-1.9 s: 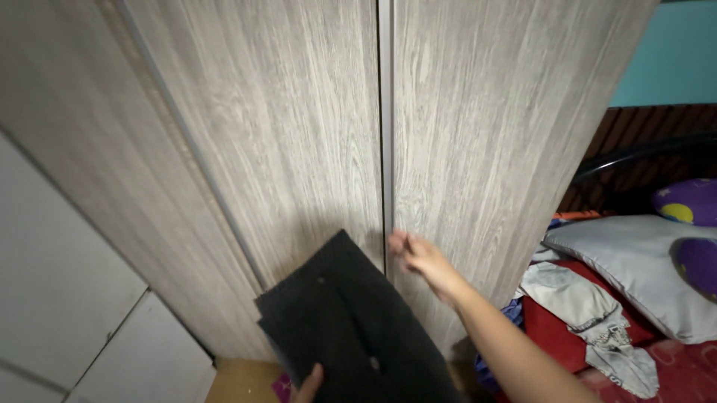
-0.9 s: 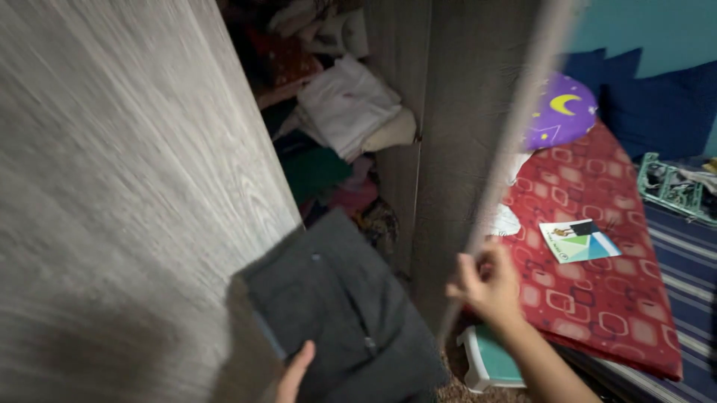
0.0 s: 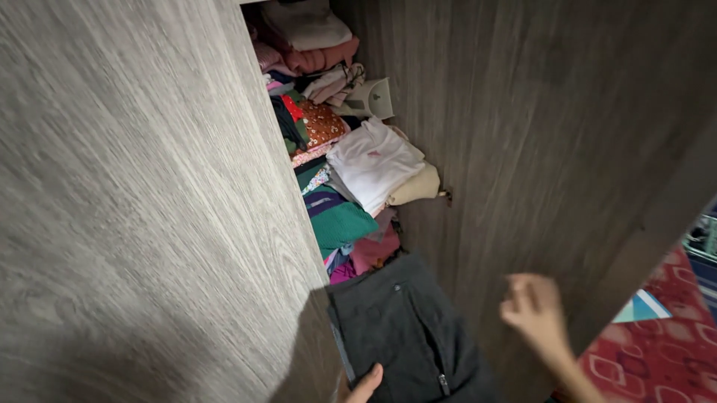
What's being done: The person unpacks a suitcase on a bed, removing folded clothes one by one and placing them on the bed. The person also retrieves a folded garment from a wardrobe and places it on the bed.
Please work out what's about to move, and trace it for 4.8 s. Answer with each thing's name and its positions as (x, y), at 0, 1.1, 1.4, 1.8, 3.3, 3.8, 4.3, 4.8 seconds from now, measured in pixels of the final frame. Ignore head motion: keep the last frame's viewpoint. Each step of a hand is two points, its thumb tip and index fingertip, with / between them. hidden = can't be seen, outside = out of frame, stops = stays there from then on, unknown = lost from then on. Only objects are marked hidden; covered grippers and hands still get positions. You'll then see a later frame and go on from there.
folded black trousers: (406, 336) (400, 174) (389, 184) (381, 178) (363, 177) (402, 150) (402, 150) hidden
left hand: (380, 357)/(376, 339) (394, 171)/(382, 149) (381, 180)/(368, 163) (375, 180)/(362, 161) (366, 192)/(352, 175) (408, 198)/(405, 184) (526, 294)/(524, 270) outside
right hand: (508, 292)/(516, 280) (390, 191)/(372, 183) (390, 187)/(368, 178) (394, 187)/(410, 170) (383, 175)/(381, 151) (416, 203)/(413, 186) (529, 295)/(532, 275) outside

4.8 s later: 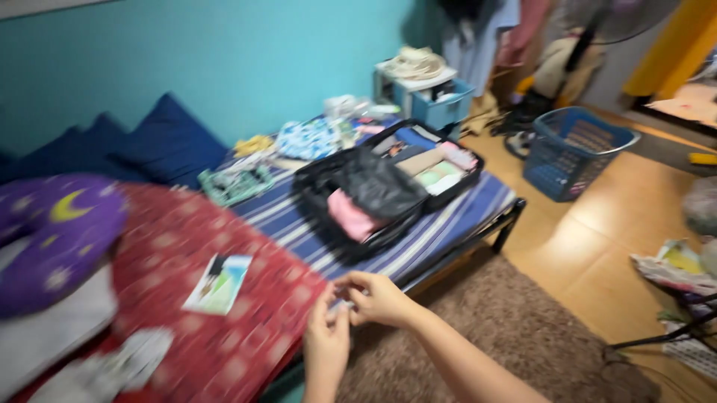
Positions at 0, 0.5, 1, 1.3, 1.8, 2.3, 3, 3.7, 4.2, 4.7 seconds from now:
black, white and red patterned garment: (457, 154) (457, 154) (457, 154) (457, 154) (457, 154) (484, 142) (473, 123) (446, 142) (415, 146) (424, 148)
left hand: (343, 304)/(330, 283) (489, 228)/(489, 220) (488, 180)/(488, 179) (468, 176)/(467, 175) (480, 184)/(479, 185) (486, 176)/(485, 179) (479, 144)/(478, 154) (427, 172)/(438, 172) (438, 163)/(435, 169) (429, 159)/(427, 162)
right hand: (349, 290)/(335, 284) (503, 222)/(490, 222) (518, 180)/(507, 180) (514, 170)/(506, 172) (507, 162)/(504, 164) (488, 163)/(492, 155) (487, 152)/(484, 140) (458, 152)/(451, 155) (441, 176)/(433, 171) (441, 166)/(432, 180)

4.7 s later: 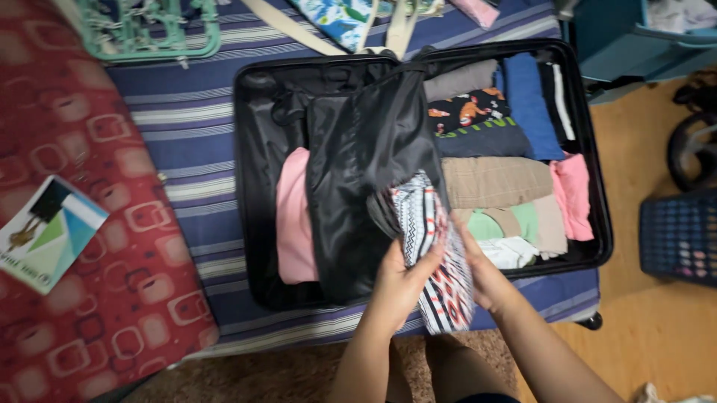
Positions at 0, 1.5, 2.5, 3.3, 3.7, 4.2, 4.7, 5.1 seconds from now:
black, white and red patterned garment: (428, 249) (121, 305) (140, 294) stops
beige plaid garment: (496, 182) (496, 182) (496, 182) (491, 172) (494, 163) (513, 218) (449, 267) (291, 258)
left hand: (437, 244)/(436, 230) (129, 334)/(115, 339) (475, 219)/(473, 202) (510, 197)/(507, 161) (499, 173)/(500, 152) (524, 185)/(504, 167) (426, 259)/(420, 242) (239, 288)/(189, 276)
right hand: (466, 238)/(443, 219) (306, 253)/(294, 229) (515, 221)/(514, 206) (570, 174)/(545, 172) (546, 157)/(531, 158) (555, 203)/(536, 198) (473, 235)/(471, 204) (267, 239)/(276, 216)

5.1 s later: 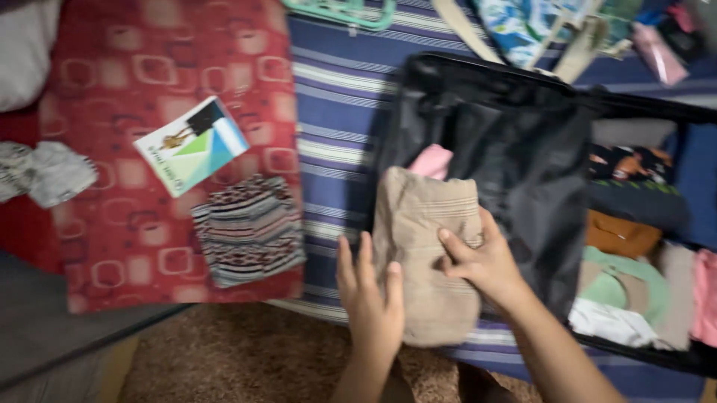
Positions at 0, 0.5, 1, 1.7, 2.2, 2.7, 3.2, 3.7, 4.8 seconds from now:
beige plaid garment: (428, 255) (310, 182) (213, 115) (232, 121) stops
small folded bright pink top: (705, 297) (705, 297) (705, 297) (705, 297) (705, 297) (705, 297) (700, 276) outside (596, 288)
left hand: (395, 267)/(357, 239) (275, 203)/(277, 204) (175, 143)/(113, 124) (298, 137)/(298, 126) (512, 244)/(514, 238) (672, 327)/(681, 322) (680, 332)/(680, 325) (716, 331)/(713, 321) (564, 284)/(546, 267)
right hand: (444, 233)/(451, 213) (337, 164)/(328, 165) (251, 175)/(278, 145) (385, 192)/(394, 163) (573, 274)/(581, 255) outside (705, 303)/outside outside (651, 292)/(613, 270)

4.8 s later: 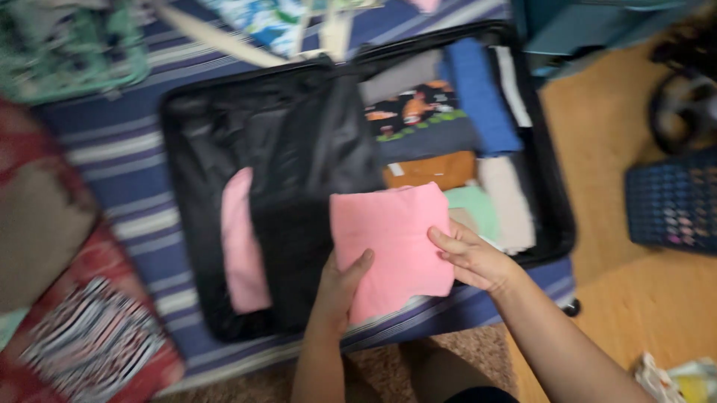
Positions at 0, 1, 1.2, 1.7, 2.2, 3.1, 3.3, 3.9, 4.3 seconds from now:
small folded bright pink top: (392, 249) (68, 344) (53, 347) (103, 353) (75, 345) stops
mint green polo with beige collar: (475, 213) (475, 213) (475, 213) (475, 213) (475, 213) (475, 213) (475, 213) (475, 213) (441, 209)
left hand: (369, 256)/(366, 241) outside/(9, 362) outside/(3, 389) (80, 402)/outside (189, 291)/(185, 279) (418, 273)/(419, 262) (443, 273)/(448, 260) (447, 241)/(442, 222) (458, 242)/(458, 227)
right hand: (433, 232)/(412, 221) (98, 332)/(104, 287) (66, 326)/(69, 292) (123, 337)/(128, 290) (228, 254)/(223, 243) (516, 242)/(510, 233) (508, 245)/(497, 234) (477, 258)/(486, 238) (473, 255)/(481, 244)

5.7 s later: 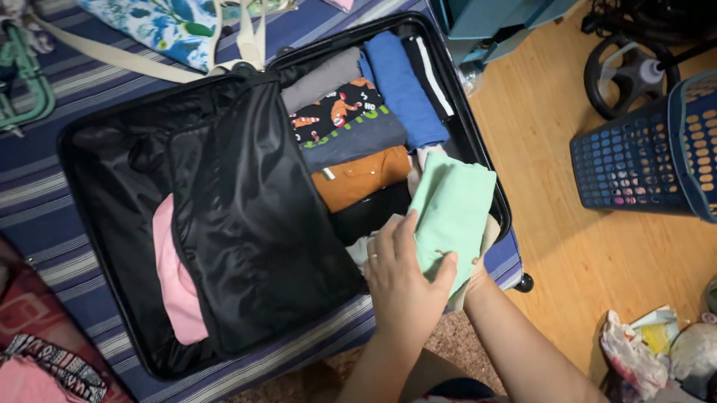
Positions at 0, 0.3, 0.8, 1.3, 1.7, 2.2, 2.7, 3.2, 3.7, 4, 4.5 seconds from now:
mint green polo with beige collar: (451, 222) (427, 238) (340, 267) (211, 328) (141, 315) (11, 300) outside outside stops
left hand: (452, 259)/(420, 216) (469, 315)/(441, 275) (279, 307)/(276, 262) outside/(97, 357) outside outside outside (14, 321)/(24, 314) (257, 233)/(263, 222) (306, 238)/(307, 229) (301, 235)/(307, 228)
right hand: (473, 199)/(432, 175) (431, 229)/(387, 215) (309, 261)/(299, 232) (150, 324)/(175, 289) (84, 295)/(107, 255) outside outside (190, 241)/(187, 230) (368, 202)/(377, 183) (344, 166)/(324, 130) (341, 157)/(326, 127)

